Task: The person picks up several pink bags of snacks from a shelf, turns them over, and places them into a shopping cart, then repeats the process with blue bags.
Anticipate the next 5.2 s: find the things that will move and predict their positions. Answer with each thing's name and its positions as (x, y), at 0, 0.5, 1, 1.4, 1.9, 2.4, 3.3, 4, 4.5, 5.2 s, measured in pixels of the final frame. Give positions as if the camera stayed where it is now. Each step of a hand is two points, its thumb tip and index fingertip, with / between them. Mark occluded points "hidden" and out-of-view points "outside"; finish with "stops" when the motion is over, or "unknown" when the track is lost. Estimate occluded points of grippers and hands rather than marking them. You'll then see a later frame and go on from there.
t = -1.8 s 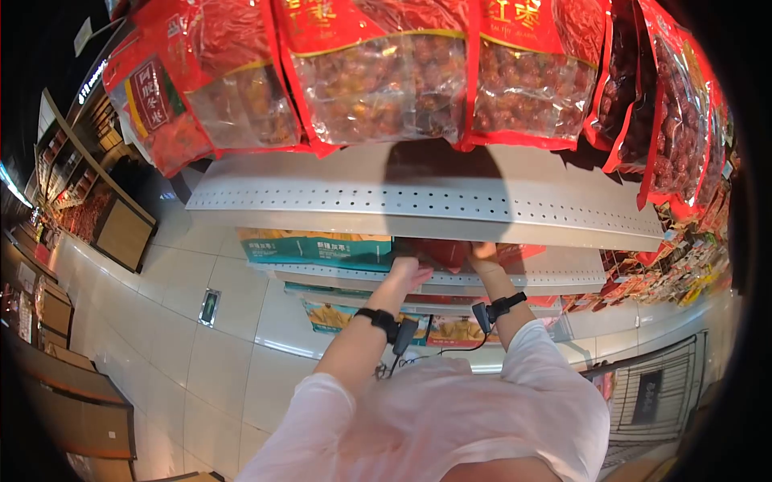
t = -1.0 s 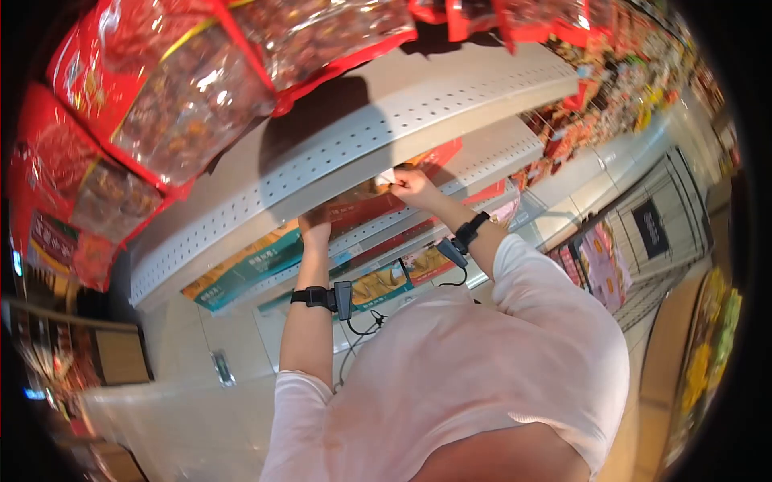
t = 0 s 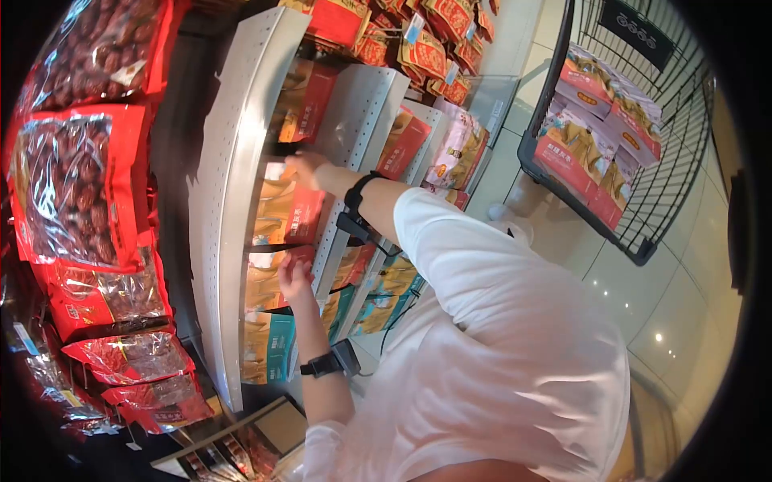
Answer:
pink snack bag: (303, 104) (303, 110) (315, 120) (327, 119) (319, 124) stops
blue snack bag: (268, 334) (268, 334) (268, 334) (268, 334) (268, 334) (268, 334) (273, 338) (287, 377) (313, 405) (311, 457)
left hand: (296, 264)/(290, 257) (367, 188)/(371, 178) (360, 191)/(364, 181) (364, 234)/(367, 225) (369, 306)/(371, 295) (367, 405)/(366, 395) (314, 405)/(316, 399) (311, 388)/(325, 383) (332, 404)/(346, 397) (324, 448)/(305, 436)
right hand: (293, 177)/(288, 167) (300, 94)/(304, 76) (313, 93)/(301, 85) (330, 78)/(324, 76) (356, 89)/(364, 77) (320, 317)/(320, 312) (271, 318)/(276, 309) (302, 371)/(305, 366) (331, 418)/(331, 410) (360, 457)/(360, 450)

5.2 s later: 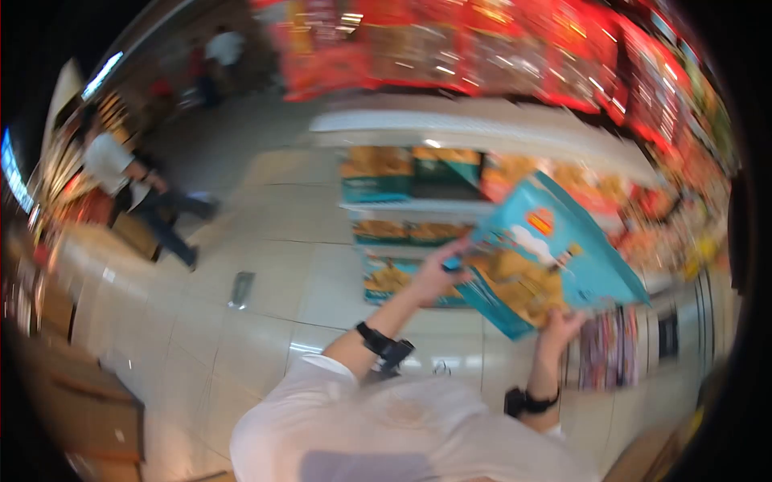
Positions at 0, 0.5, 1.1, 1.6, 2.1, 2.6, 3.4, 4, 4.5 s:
blue snack bag: (540, 259) (587, 327) (591, 316) (601, 304) (613, 356) (556, 394) (535, 381) stops
black wire shopping cart: (645, 341) (645, 341) (645, 341) (643, 346) (616, 363) (606, 365) (603, 366) (587, 356) (583, 355)
left hand: (469, 277)/(466, 246) (549, 351)/(551, 318) (589, 332)/(589, 321) (606, 313)/(608, 303) (622, 351)/(621, 347) (577, 378)/(573, 375) (499, 336)/(497, 333) (348, 186)/(338, 183) (359, 190)/(357, 188)
right hand: (556, 307)/(569, 298) (605, 365)/(608, 356) (629, 344)/(630, 344) (614, 359)/(618, 363) (575, 391)/(578, 394) (552, 397)/(556, 399) (532, 393)/(552, 386) (512, 372)/(535, 371) (400, 259)/(397, 253)

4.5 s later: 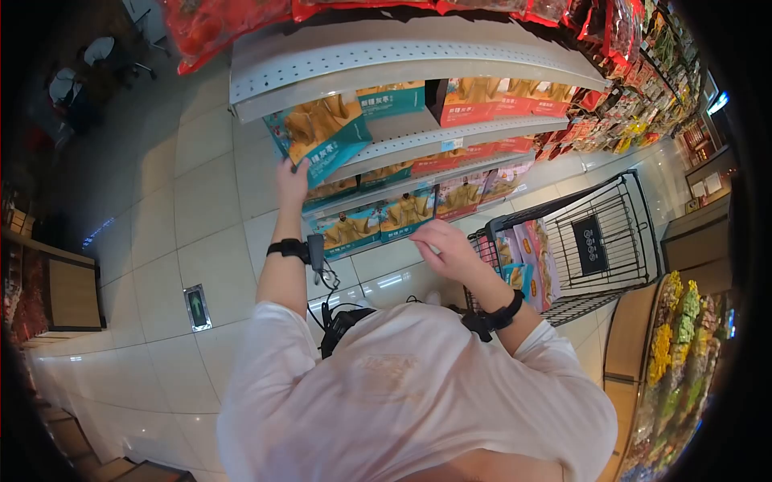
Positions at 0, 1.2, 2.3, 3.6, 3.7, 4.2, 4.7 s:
blue snack bag: (320, 136) (455, 198) (533, 217) (500, 260) (505, 256) (503, 252) (497, 255)
left hand: (307, 160)/(300, 156) (433, 230)/(433, 205) (543, 268)/(544, 229) (533, 268)/(533, 258) (532, 269)/(532, 261) (516, 264)/(512, 261) (418, 190)/(409, 188)
right hand: (422, 244)/(418, 239) (496, 231)/(488, 213) (544, 246)/(535, 233) (524, 274)/(520, 266) (526, 270)/(522, 263) (497, 265)/(493, 270) (497, 294)/(499, 291)

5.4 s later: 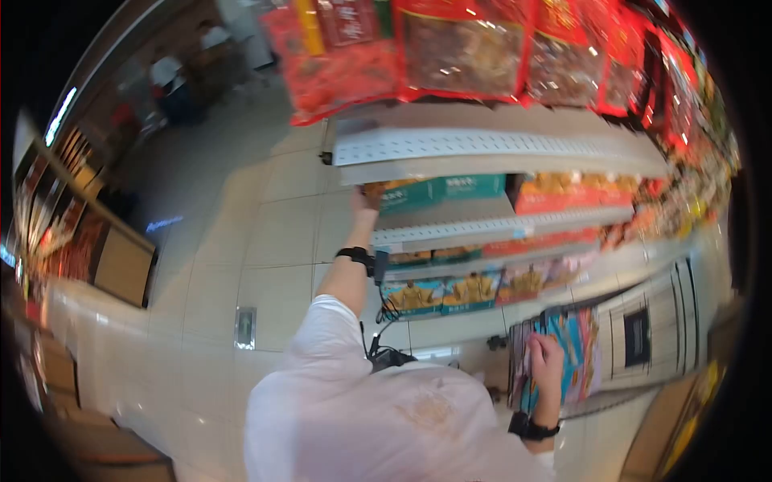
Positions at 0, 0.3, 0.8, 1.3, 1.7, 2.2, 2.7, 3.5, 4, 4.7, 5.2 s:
blue snack bag: (398, 194) (399, 195) (420, 249) (564, 281) (619, 333) (598, 367) (595, 358) (604, 361) (624, 336) (601, 332) (601, 329)
left hand: (377, 188)/(364, 186) (376, 195)/(374, 195) (389, 250)/(392, 246) (520, 280)/(524, 278) (608, 317)/(610, 309) (596, 339)/(595, 338) (595, 323)/(595, 323) (596, 329)/(600, 328) (560, 343)/(561, 339) (528, 305)/(524, 300) (445, 200)/(437, 194)
right hand: (536, 342)/(534, 337) (506, 342)/(503, 336) (528, 336)/(529, 331) (580, 329)/(596, 306) (620, 363)/(624, 352) (611, 384)/(608, 379) (609, 374)/(610, 373) (613, 375)/(611, 374) (614, 349)/(618, 340) (594, 347)/(588, 352) (618, 347)/(614, 342)

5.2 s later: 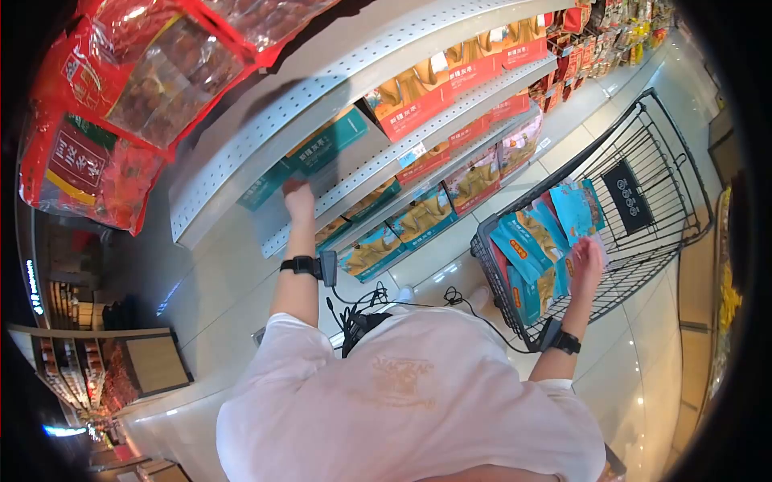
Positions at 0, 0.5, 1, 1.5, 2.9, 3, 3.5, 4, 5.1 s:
blue snack bag: (268, 184) (268, 190) (322, 182) (366, 245) (623, 254) (627, 247) (622, 232) (593, 245) (596, 247)
left hand: (305, 178)/(297, 176) (297, 141)/(290, 139) (294, 192)/(296, 185) (337, 266)/(342, 262) (506, 266)/(520, 257) (510, 270)/(522, 262) (512, 276)/(518, 270) (462, 243)/(462, 239) (236, 198)/(228, 194)
right hand: (589, 244)/(584, 238) (381, 293)/(377, 286) (319, 307)/(315, 301) (371, 265)/(365, 251) (650, 287)/(648, 280) (651, 269)/(647, 267) (628, 240)/(628, 244) (569, 252)/(570, 254) (348, 298)/(339, 293)

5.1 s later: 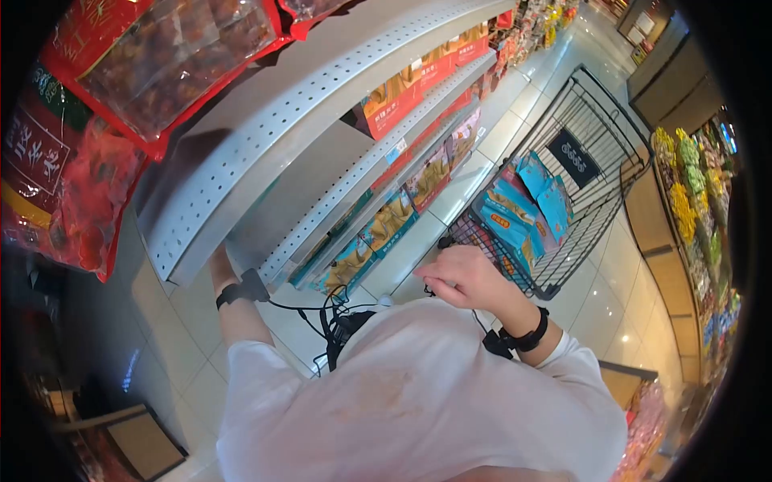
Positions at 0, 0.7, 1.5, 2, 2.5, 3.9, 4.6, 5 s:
blue snack bag: hidden (291, 248) (535, 202) (576, 217) (592, 195) (571, 216) (554, 181) (550, 159)
left hand: (210, 227)/(200, 224) (260, 282)/(261, 278) (474, 226)/(469, 222) (536, 206)/(535, 198) (506, 148)/(496, 157) (565, 186)/(551, 174) (519, 219)/(514, 222) (497, 223)/(492, 226)
right hand: (434, 276)/(425, 272) (398, 289)/(389, 286) (552, 214)/(569, 185) (582, 250)/(572, 234) (604, 235)/(601, 223) (578, 240)/(569, 235) (553, 192)/(549, 197) (541, 167)/(533, 167)

